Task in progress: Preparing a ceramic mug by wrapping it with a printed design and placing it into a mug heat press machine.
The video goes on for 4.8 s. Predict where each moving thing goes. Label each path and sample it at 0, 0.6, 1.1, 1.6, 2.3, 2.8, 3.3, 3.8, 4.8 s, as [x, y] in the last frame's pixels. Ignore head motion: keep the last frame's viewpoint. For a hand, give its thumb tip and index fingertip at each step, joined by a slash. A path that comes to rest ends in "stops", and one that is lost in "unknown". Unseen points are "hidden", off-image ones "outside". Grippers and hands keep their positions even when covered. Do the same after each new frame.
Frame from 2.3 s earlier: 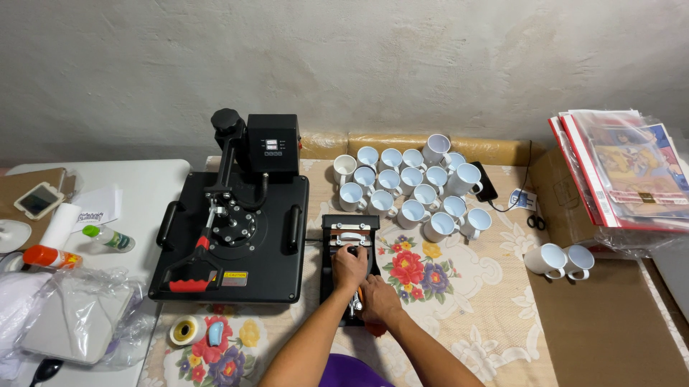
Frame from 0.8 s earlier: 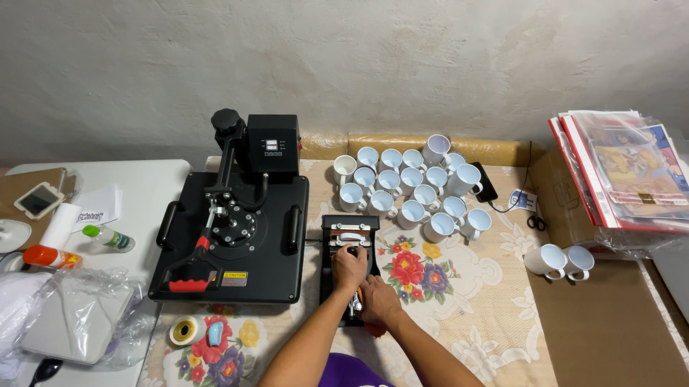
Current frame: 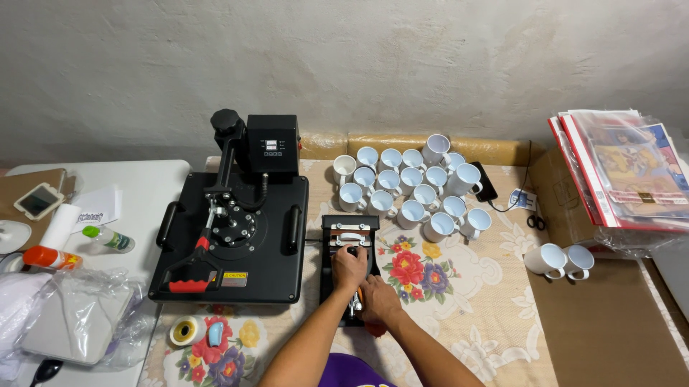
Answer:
left hand: [359, 247]/[359, 261] [368, 249]/[358, 257] [357, 232]/[357, 265] [357, 240]/[359, 265] stops

